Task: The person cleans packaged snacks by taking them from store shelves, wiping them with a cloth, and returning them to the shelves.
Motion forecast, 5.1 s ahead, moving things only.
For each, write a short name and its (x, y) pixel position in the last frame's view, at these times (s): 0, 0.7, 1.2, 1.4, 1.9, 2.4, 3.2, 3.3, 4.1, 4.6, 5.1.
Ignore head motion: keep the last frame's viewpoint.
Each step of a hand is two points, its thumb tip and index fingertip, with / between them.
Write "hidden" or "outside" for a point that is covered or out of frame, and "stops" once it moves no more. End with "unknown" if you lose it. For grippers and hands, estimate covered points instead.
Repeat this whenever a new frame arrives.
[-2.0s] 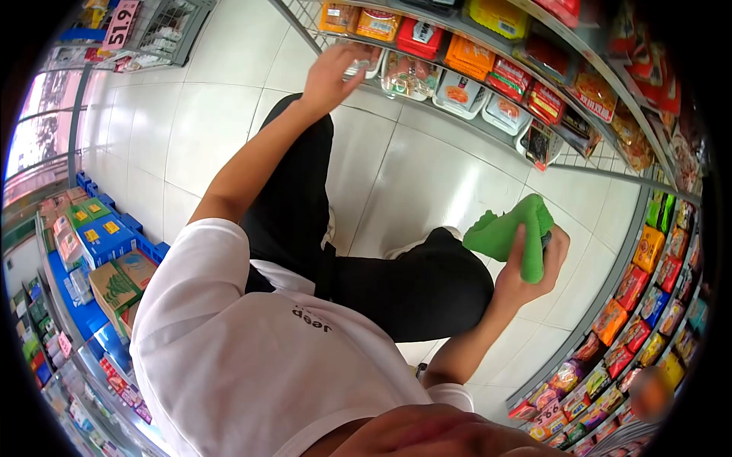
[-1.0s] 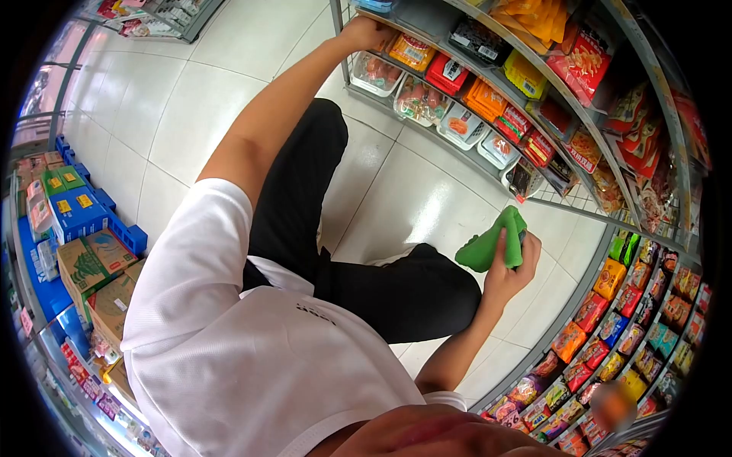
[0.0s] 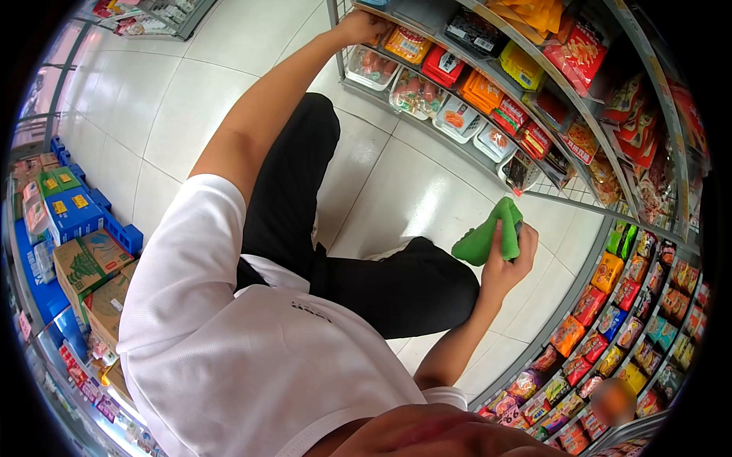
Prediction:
green cleaning cloth: (489, 233) (490, 235) (492, 233) (491, 231) (489, 221) (450, 158) (470, 151) (481, 145) (474, 159) (474, 177) (504, 156)
orange packet of snack sticks: hidden hidden (378, 27) (377, 26) (379, 93) (465, 125) (456, 139) (458, 141) (464, 129) (473, 128) (444, 114)
left hand: (388, 29)/(385, 23) (385, 25)/(382, 18) (375, 34)/(369, 26) (372, 34)/(367, 30) (354, 79)/(384, 83) (427, 104)/(471, 113) (435, 116)/(471, 121) (436, 114)/(472, 119) (467, 128)/(476, 99) (446, 120)/(442, 87) (422, 100)/(441, 94)
right hand: (500, 224)/(513, 219) (500, 226)/(511, 220) (499, 226)/(514, 221) (499, 223)/(512, 219) (497, 209)/(507, 202) (449, 157)/(459, 133) (476, 148)/(487, 124) (481, 145)/(492, 122) (495, 131)/(486, 125) (499, 135)/(504, 129) (507, 137)/(520, 135)

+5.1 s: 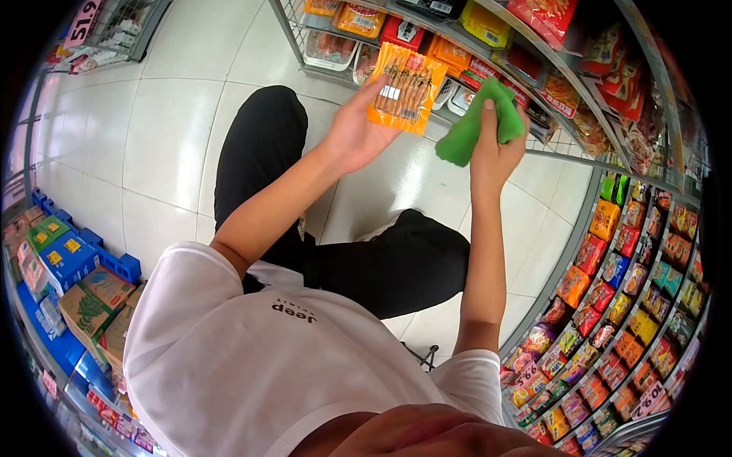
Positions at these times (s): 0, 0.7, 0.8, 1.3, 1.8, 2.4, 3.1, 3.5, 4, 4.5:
green cleaning cloth: (478, 122) (417, 128) (443, 122) (409, 143) (433, 121) (465, 129) (438, 145) (432, 148) stops
orange packet of snack sticks: (406, 89) (431, 92) (425, 111) (415, 92) (396, 115) (377, 95) (312, 9) (327, 11) (304, 13) hidden
left hand: (380, 78)/(400, 67) (396, 82)/(430, 84) (404, 89)/(437, 95) (379, 76)/(423, 79) (379, 87)/(423, 89) (373, 92)/(382, 76) (314, 13)/(313, 1) (314, 9)/(317, 7) (340, 31)/(333, 2) (338, 21)/(330, 1)
right hand: (479, 102)/(492, 97) (427, 131)/(431, 105) (442, 122)/(450, 98) (413, 138)/(410, 111) (437, 121)/(442, 91) (474, 108)/(490, 97) (434, 132)/(451, 111) (427, 135)/(441, 116) stops

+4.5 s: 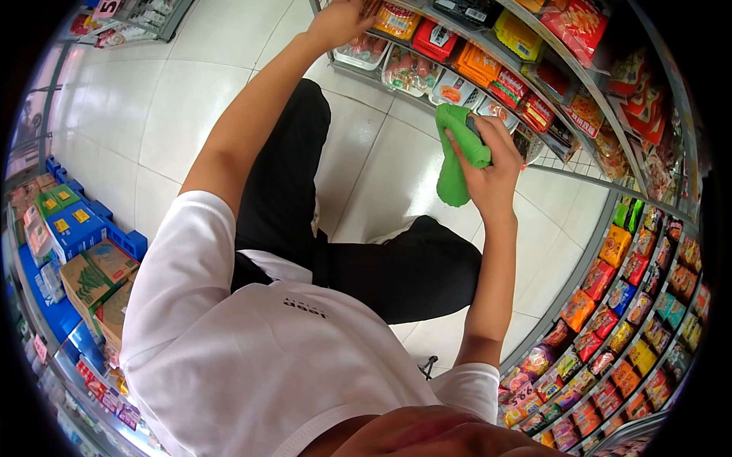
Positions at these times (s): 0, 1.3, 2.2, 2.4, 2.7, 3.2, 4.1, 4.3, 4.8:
green cleaning cloth: (459, 149) (464, 147) (533, 151) (489, 141) (470, 122) (462, 126) (449, 124) (458, 125) (486, 137)
orange snack packet with red logo: (396, 21) (396, 20) (389, 40) (397, 67) (428, 108) (451, 107) (433, 111) (431, 112) (381, 32)
left hand: (373, 19)/outside (387, 17)/outside (374, 46)/(377, 32) (385, 57)/(392, 51) (420, 90)/(434, 83) (433, 83)/(451, 79) (408, 77)/(450, 84) (413, 85)/(442, 89) (381, 36)/(376, 25)
right hand: (456, 141)/(468, 117) (466, 141)/(470, 116) (565, 134)/(561, 128) (496, 119)/(510, 111) (466, 119)/(488, 94) (464, 129)/(471, 100) (452, 122)/(459, 95) (465, 119)/(473, 93) (487, 120)/(504, 113)

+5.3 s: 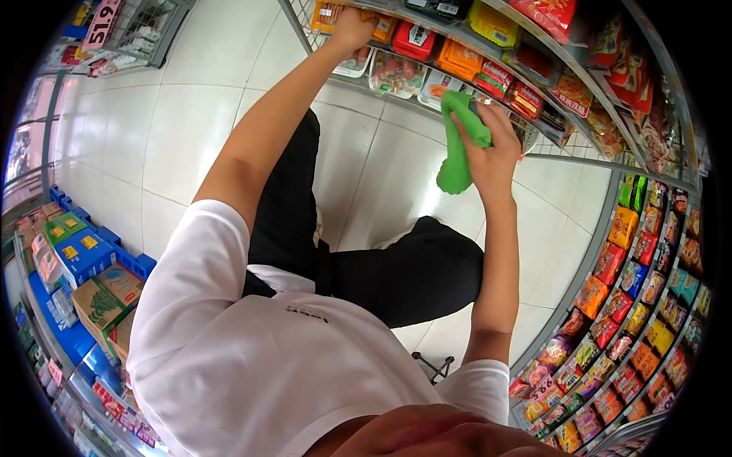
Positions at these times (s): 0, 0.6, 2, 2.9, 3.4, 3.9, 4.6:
green cleaning cloth: (461, 136) (458, 137) (449, 148) (446, 152) (433, 144) (399, 131) (440, 145)
left hand: (371, 18)/(367, 18) (363, 31)/(353, 22) (387, 62)/(396, 39) outside outside outside outside
right hand: (458, 121)/(471, 105) (455, 125)/(467, 105) (454, 143)/(449, 115) (447, 142)/(445, 118) (437, 134)/(432, 106) (402, 121)/(398, 91) (429, 121)/(448, 103)

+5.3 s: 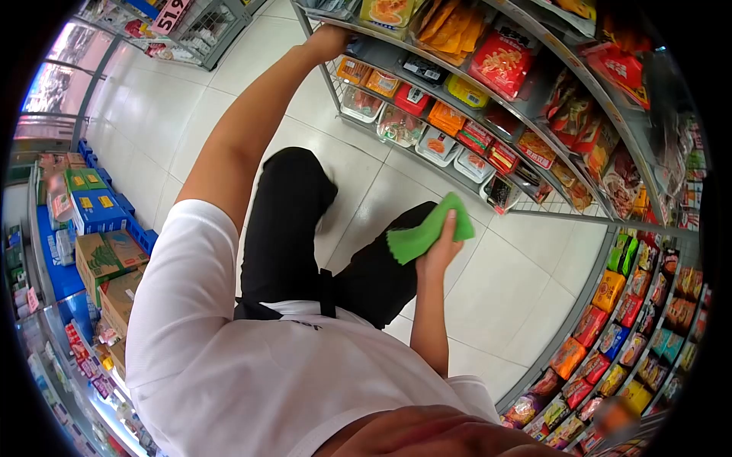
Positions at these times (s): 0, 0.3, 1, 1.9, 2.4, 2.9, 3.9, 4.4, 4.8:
green cleaning cloth: (430, 231) (402, 219) (458, 189) (388, 166) (438, 148) (424, 159) (438, 204) (439, 206) (420, 181)
light blue snack pouch: hidden hidden (372, 114) (419, 138) (408, 151) (410, 151) (421, 164) (402, 160) (410, 163)
left hand: (342, 40)/(350, 36) (334, 40)/(351, 30) (336, 114)/(366, 106) (385, 125)/(417, 132) (387, 130)/(417, 134) (385, 133)/(417, 137) (421, 169)/(418, 132) (406, 141)/(419, 145) (408, 138)/(429, 148)
right hand: (448, 211)/(445, 207) (415, 196)/(417, 190) (473, 168)/(480, 160) (401, 172)/(400, 149) (440, 151)/(456, 125) (428, 162)/(439, 141) (468, 180)/(451, 168) (458, 177)/(457, 171) (420, 175)/(433, 156)

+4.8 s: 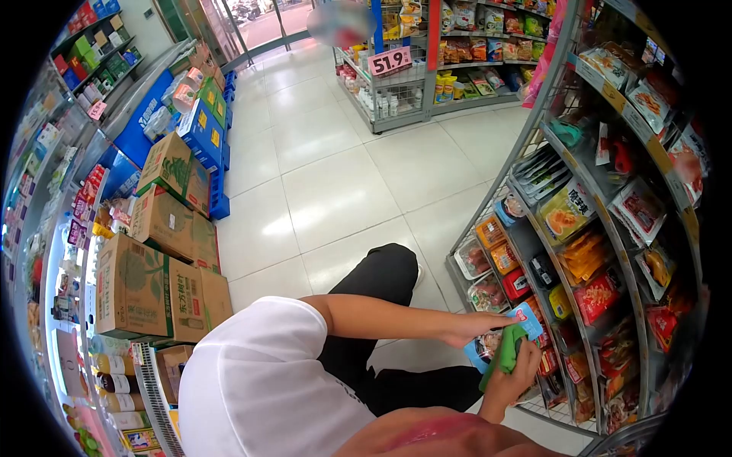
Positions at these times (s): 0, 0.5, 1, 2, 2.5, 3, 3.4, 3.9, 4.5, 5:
green cleaning cloth: (504, 352) (484, 345) (525, 344) (510, 324) (515, 321) (498, 318) (513, 330) (475, 371) (459, 381) (457, 385)
light blue snack pouch: (503, 336) (506, 320) (507, 325) (497, 324) (503, 318) (499, 312) (499, 313) (497, 271) (509, 203) (513, 205)
left hand: (517, 319)/(520, 332) (511, 298)/(522, 320) (510, 293)/(526, 312) (501, 292)/(517, 315) (506, 287)/(522, 310) (499, 285)/(512, 304) (506, 294)/(514, 302) (500, 266)/(499, 259) (509, 210)/(510, 187) (519, 214)/(514, 201)
right hand: (507, 348)/(523, 340) (484, 337)/(500, 330) (528, 339)/(544, 330) (512, 326)/(525, 311) (515, 324)/(527, 309) (500, 320)/(512, 306) (516, 323)/(528, 317) (485, 356)/(490, 356) (468, 367)/(478, 368) (466, 372)/(475, 373)

